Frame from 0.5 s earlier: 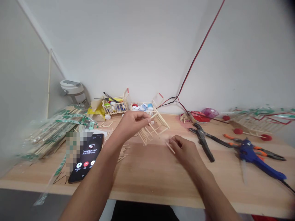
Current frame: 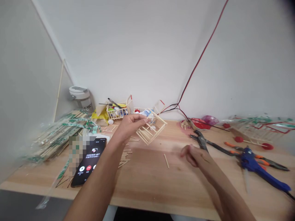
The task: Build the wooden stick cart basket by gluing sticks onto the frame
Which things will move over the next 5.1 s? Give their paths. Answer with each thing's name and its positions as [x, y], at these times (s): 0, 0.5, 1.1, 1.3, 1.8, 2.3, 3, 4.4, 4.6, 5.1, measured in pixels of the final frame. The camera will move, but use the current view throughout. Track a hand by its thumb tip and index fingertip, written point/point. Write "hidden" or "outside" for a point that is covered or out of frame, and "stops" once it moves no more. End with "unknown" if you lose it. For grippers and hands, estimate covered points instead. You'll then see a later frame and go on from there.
wooden stick basket frame: [152, 128] [154, 129] [158, 133] [158, 133] [163, 136] [166, 137] [168, 141] [176, 146] [175, 148] [176, 156]
left hand: [151, 119]/[150, 123] [154, 120]/[152, 123] [161, 125]/[160, 128] [162, 125]/[161, 128] [163, 128]/[162, 129] [164, 129]/[162, 130] [166, 127]/[168, 131] [169, 132]/[168, 133] [169, 132]/[168, 135] [170, 143]/[173, 143]
right hand: [189, 148]/[184, 159] [237, 162]/[234, 154] [167, 134]/[166, 131] [167, 134]/[167, 137] [229, 136]/[229, 141] unknown

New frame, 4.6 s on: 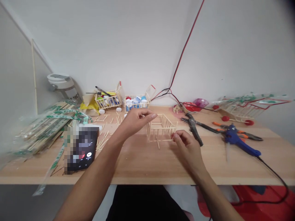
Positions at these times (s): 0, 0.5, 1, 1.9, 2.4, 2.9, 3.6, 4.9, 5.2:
wooden stick basket frame: [162, 128] [162, 135] [166, 136] [154, 131] stops
short wooden stick: [158, 143] [158, 143] [158, 143] [163, 140] [164, 141] [162, 125] [159, 116] [154, 142] [156, 146]
blue hot glue gun: [238, 141] [238, 141] [238, 141] [238, 141] [242, 139] [294, 144] [232, 131] [221, 158] [198, 169]
left hand: [157, 115]/[157, 118] [160, 126]/[163, 126] [157, 134]/[162, 138] [159, 135]/[159, 138] [158, 138]/[159, 141] [157, 125]/[157, 130] [158, 119]/[158, 120] [154, 146]/[153, 148] [157, 149]/[156, 149]
right hand: [174, 135]/[173, 139] [175, 149]/[176, 153] [177, 149]/[176, 153] [243, 141]/[247, 137] [237, 143]/[240, 136] [262, 142]/[261, 151] [203, 127]/[196, 126] [203, 153]/[192, 151] [191, 166]/[182, 169]

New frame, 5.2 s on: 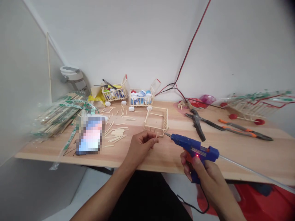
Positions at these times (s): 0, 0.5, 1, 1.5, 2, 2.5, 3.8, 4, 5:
short wooden stick: [157, 136] [159, 136] [160, 136] [164, 133] [163, 134] [163, 134] [162, 134] [163, 134] [162, 137]
blue hot glue gun: [195, 149] [193, 150] [195, 151] [194, 151] [194, 151] [194, 152] [193, 153] [194, 152] [233, 142]
left hand: [158, 139]/[157, 139] [159, 140]/[157, 139] [160, 140]/[160, 139] [160, 140]/[160, 139] [160, 141]/[160, 140] [159, 142]/[159, 140] [158, 142]/[157, 140] [158, 142]/[158, 141] [159, 142]/[162, 143]
right hand: [190, 155]/[182, 158] [188, 156]/[181, 161] [187, 157]/[183, 162] [185, 157]/[184, 166] [185, 157]/[187, 170] [184, 159]/[190, 176] [182, 159]/[191, 182] [182, 159]/[182, 169] [214, 151]/[211, 141]

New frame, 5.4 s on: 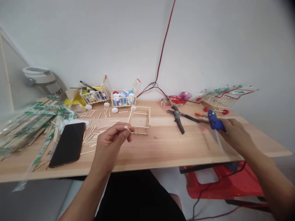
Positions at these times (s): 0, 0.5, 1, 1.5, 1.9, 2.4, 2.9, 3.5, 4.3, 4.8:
wooden stick basket frame: [140, 120] [140, 120] [140, 120] [140, 120] [140, 120] [140, 120] [143, 119] [150, 120] stops
short wooden stick: [127, 128] [141, 132] [143, 134] [146, 140] [148, 139] [151, 136] [155, 129] [157, 118] [155, 117] [155, 116]
left hand: [129, 131]/[132, 131] [142, 135]/[141, 135] [143, 139]/[140, 139] [145, 143]/[144, 142] [146, 143]/[146, 142] [139, 128]/[140, 125] [144, 121]/[144, 122] [149, 117]/[149, 120] stops

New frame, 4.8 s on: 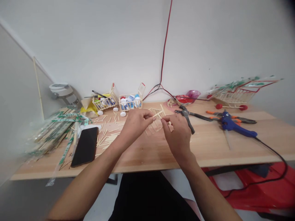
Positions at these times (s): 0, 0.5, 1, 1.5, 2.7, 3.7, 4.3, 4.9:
right hand: [163, 120]/[163, 122] [162, 120]/[163, 124] [163, 121]/[163, 125] [174, 121]/[172, 123] [162, 126]/[163, 129] [162, 126]/[161, 128] [161, 127]/[161, 128] [161, 125]/[161, 127]

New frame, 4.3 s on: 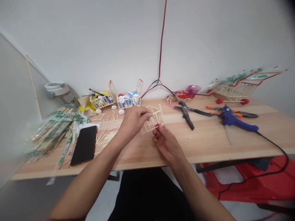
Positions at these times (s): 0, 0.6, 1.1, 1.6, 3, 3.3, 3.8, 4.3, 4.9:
right hand: [160, 124]/[159, 125] [159, 122]/[159, 124] [159, 122]/[160, 125] [164, 126]/[160, 127] [170, 128]/[169, 129] [166, 126]/[162, 129] [164, 124]/[164, 129] stops

